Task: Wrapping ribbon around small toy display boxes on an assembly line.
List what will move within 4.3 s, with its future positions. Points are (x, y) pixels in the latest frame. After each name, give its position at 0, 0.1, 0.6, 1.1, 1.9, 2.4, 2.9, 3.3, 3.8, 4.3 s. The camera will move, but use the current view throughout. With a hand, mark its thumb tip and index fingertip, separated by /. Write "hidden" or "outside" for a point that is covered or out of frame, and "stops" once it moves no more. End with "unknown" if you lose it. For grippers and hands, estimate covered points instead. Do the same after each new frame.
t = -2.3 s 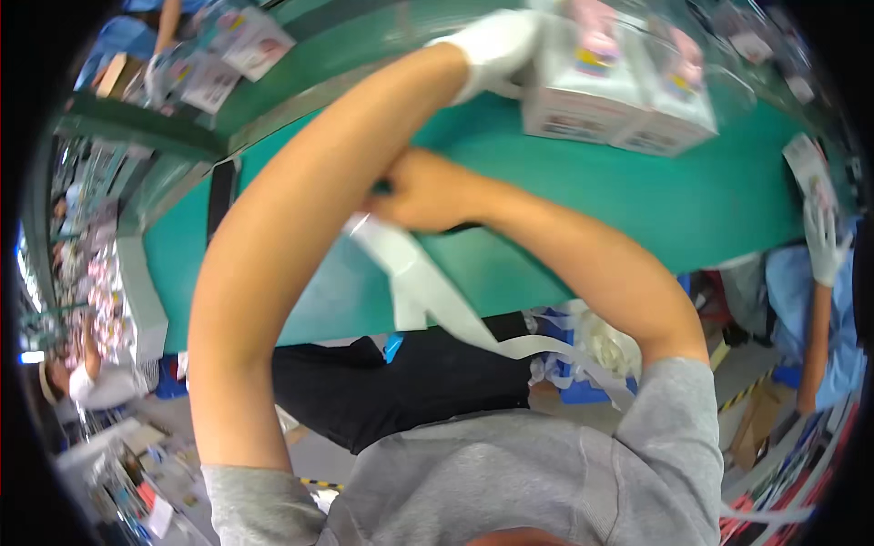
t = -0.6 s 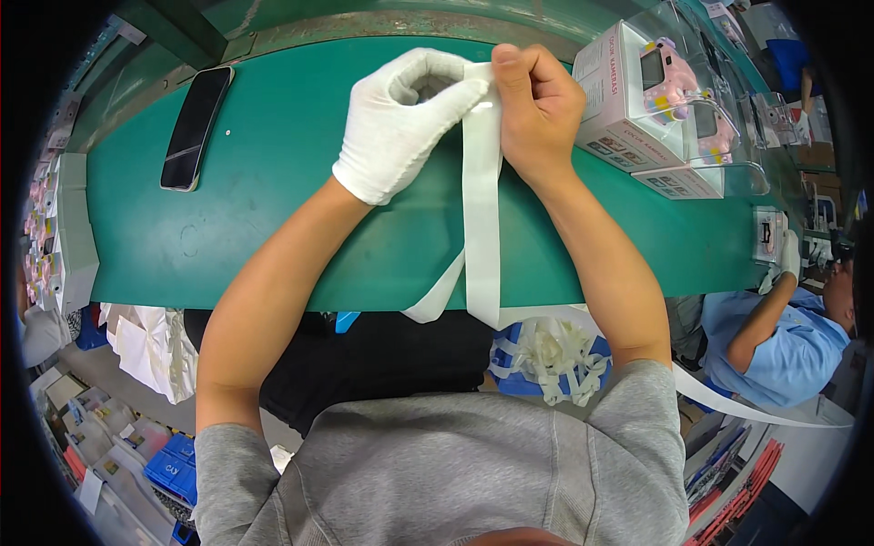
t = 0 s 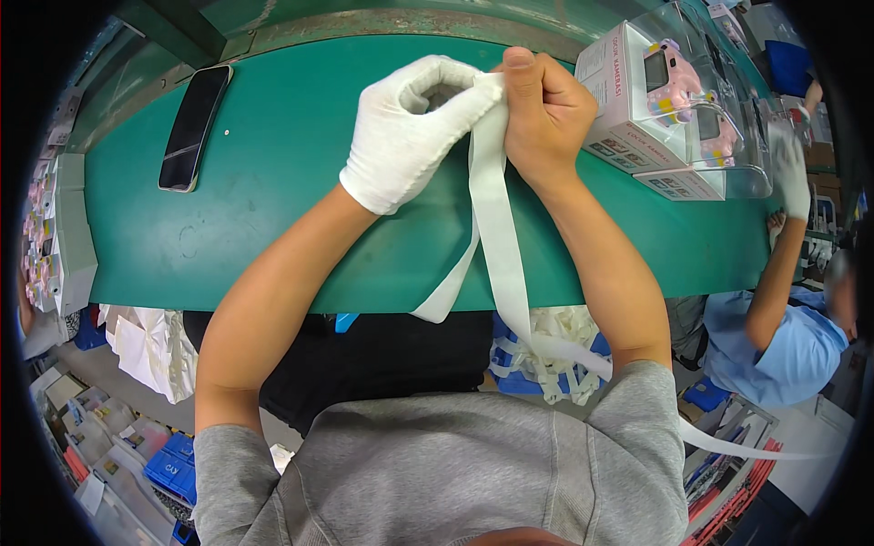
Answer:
long white backing strip: (494, 218) (496, 218) (486, 211) (480, 199) (484, 182) (504, 186) (491, 187) (499, 185) (498, 171) (483, 156)
left hand: (489, 97)/(484, 92) (487, 96)/(482, 94) (469, 72)/(468, 63) (440, 43)/(438, 34) outside outside outside outside outside outside
right hand: (510, 56)/(496, 94) (507, 57)/(495, 96) (481, 64)/(488, 67) (481, 63)/(481, 70) (490, 53)/(495, 60) (520, 45)/(519, 44) (497, 48)/(499, 50) (506, 47)/(510, 48) (513, 47)/(518, 47) (500, 32)/(501, 37)

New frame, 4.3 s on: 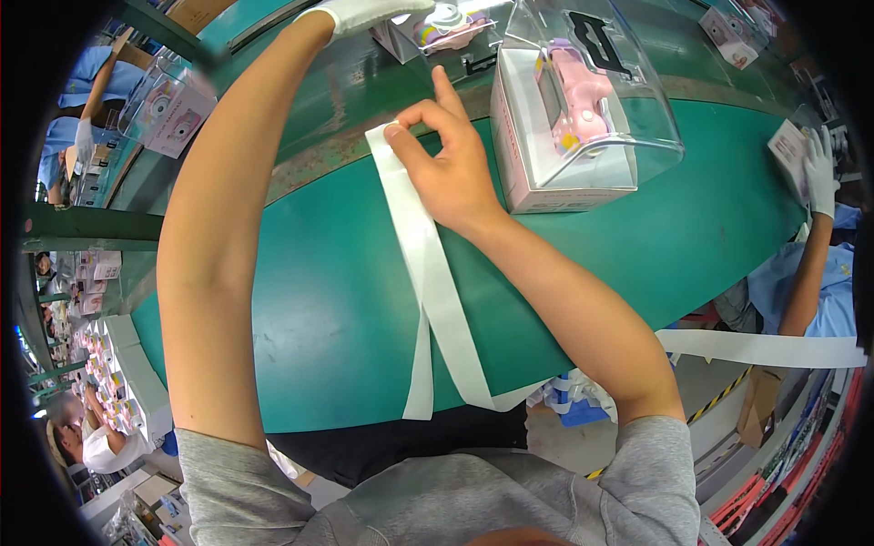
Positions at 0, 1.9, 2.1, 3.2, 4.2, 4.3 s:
long white backing strip: (426, 266) (400, 365) (391, 364) (464, 395) (428, 356) (423, 368)
toy camera box with clear lid: (440, 30) (320, 289) (309, 295) (309, 176) (492, 131) (492, 131)
toy camera box with clear lid: hidden hidden hidden hidden (245, 69) (259, 56)
right hand: (389, 134)/(396, 136) (338, 265)/(337, 260) (329, 250)/(332, 246) (368, 333)/(396, 322) (336, 297)/(360, 300) (332, 305)/(361, 303)

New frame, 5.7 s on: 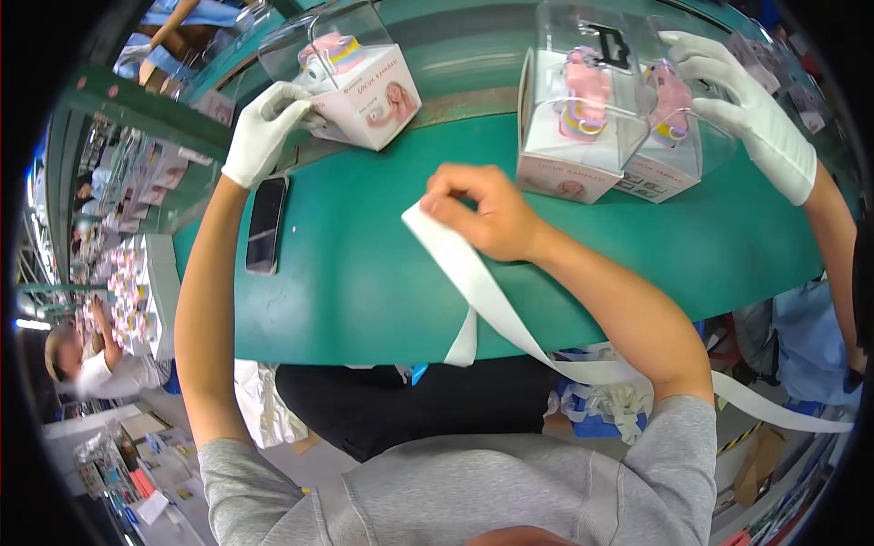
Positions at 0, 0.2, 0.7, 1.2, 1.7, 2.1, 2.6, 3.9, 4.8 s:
long white backing strip: (481, 289) (480, 293) (451, 331) (459, 331) (455, 337) (455, 332) (438, 321) (444, 315) (478, 339)
toy camera box with clear lid: (350, 82) (343, 155) (355, 235) (355, 235) (355, 235) (355, 235) (355, 235) (342, 220) (395, 142)
left hand: (306, 105)/(312, 103) (291, 188)/(293, 180) (412, 287)/(377, 243) (413, 279)/(406, 266) (418, 279)/(413, 272) (415, 275)/(412, 270) (393, 275)/(369, 264) (373, 182)/(299, 163) (397, 184)/(358, 118)
right hand: (426, 211)/(437, 217) (431, 201)/(443, 210) (418, 259)/(425, 261) (410, 270)/(415, 268) (414, 261)/(423, 258) (416, 259)/(420, 255) (402, 249)/(403, 243) (388, 214)/(404, 208) (432, 290)/(446, 286)

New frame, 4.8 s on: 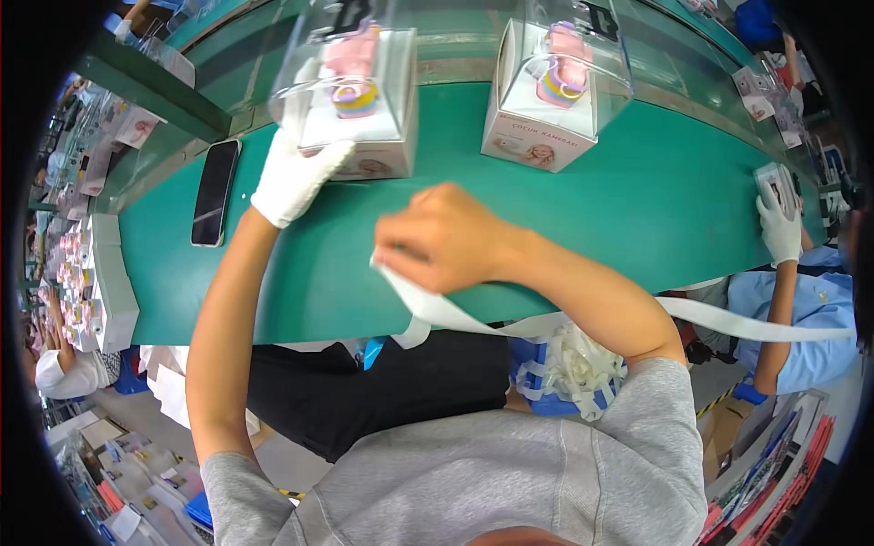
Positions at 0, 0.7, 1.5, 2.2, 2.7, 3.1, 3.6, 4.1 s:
long white backing strip: (437, 308) (436, 317) (426, 241) (432, 243) stops
toy camera box with clear lid: (355, 96) (584, 92) (569, 90) stops
left hand: (352, 143)/(316, 75) (565, 146)/(516, 57) (391, 150)/(388, 144) (403, 160)/(399, 151) (394, 150)/(394, 141) (393, 147)/(394, 134) (396, 148)/(398, 137) (409, 156)/(408, 146)
right hand: (385, 256)/(401, 252) (383, 278)/(400, 274) (397, 139)/(405, 139) (405, 141)/(430, 156) (405, 143)/(416, 146) (404, 142)/(406, 131) (402, 138)/(414, 136) (414, 133)/(429, 150)

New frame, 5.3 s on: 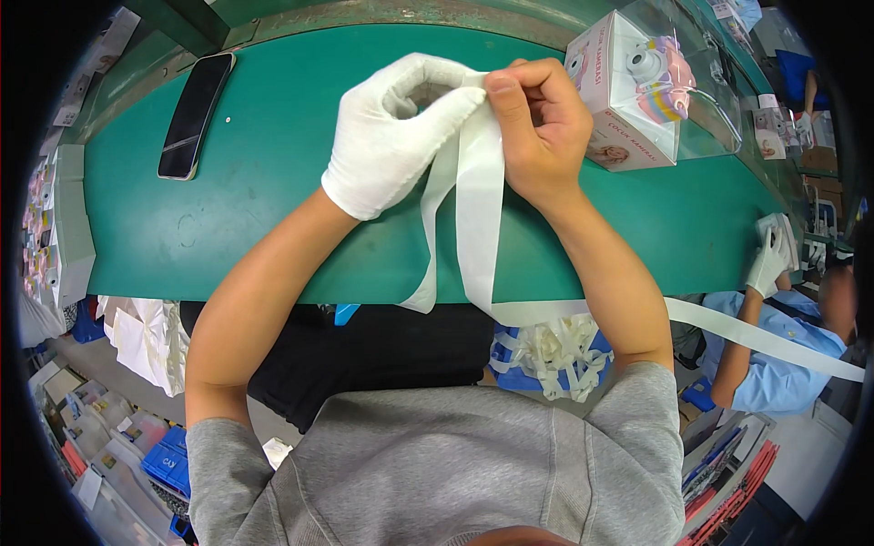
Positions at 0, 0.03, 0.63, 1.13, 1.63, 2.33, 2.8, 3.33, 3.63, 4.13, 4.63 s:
long white backing strip: (479, 212) (481, 211) (481, 218) (480, 209) (488, 197) (466, 203) (482, 204) (492, 249) (465, 260) (479, 251) (497, 236)
toy camera box with clear lid: hidden hidden hidden hidden outside outside outside (380, 148) (371, 137) (389, 122) (378, 77)
left hand: (474, 100)/(477, 85) (477, 103)/(478, 89) (489, 112)/(482, 105) (469, 91)/(469, 85) (439, 59)/(438, 56) outside (363, 8)/(348, 9) (355, 109)/(382, 41) (379, 115)/outside (425, 97)/outside (388, 137)/(307, 15)
right hand: (486, 81)/(492, 86) (489, 81)/(495, 89) (493, 81)/(514, 118) (483, 88)/(490, 83) (487, 91)/(495, 92) (438, 105)/(449, 105) (468, 98)/(481, 91) (441, 165)/(443, 147) (415, 141)/(429, 127) (450, 141)/(480, 136) (494, 145)/(503, 135)

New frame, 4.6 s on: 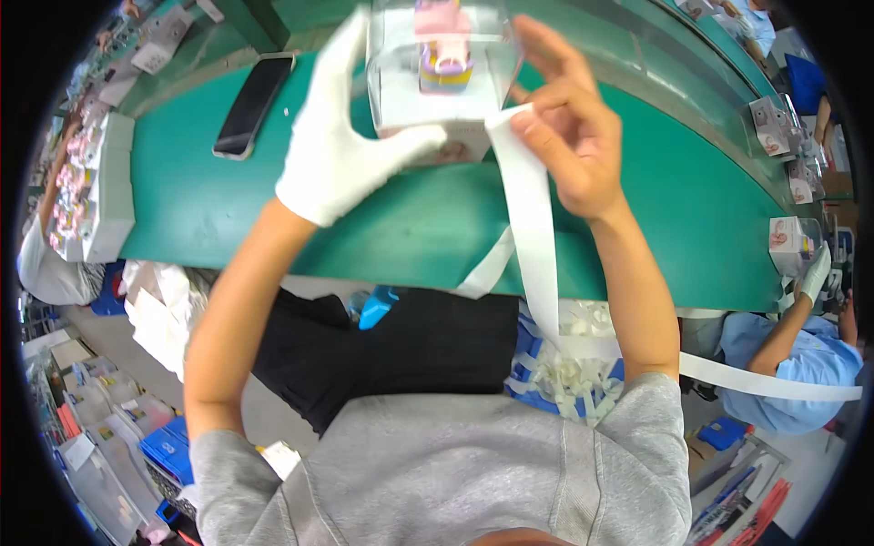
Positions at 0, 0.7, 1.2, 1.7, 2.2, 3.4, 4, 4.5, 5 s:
long white backing strip: (530, 225) (625, 223) (710, 249) (546, 209) (523, 217) (544, 200) (531, 221) (485, 266) (472, 262)
toy camera box with clear lid: (440, 79) (601, 78) (696, 130) (692, 144) stops
toy camera box with clear lid: hidden outside outside outside outside (409, 102) stops
left hand: (439, 136)/(380, 22) (576, 155)/(552, 56) (671, 193)/(661, 107) outside outside (363, 133)/(372, 120) (393, 212)/(386, 182) (447, 246)/(443, 230) (452, 242)/(449, 221)
right hand: (531, 145)/(539, 138) (650, 138)/(662, 136) (774, 149)/(771, 159) (526, 140)/(542, 138) (477, 145)/(496, 151) (515, 103)/(521, 114) (513, 159)/(519, 158) (454, 253)/(468, 232) (449, 242)/(472, 216)

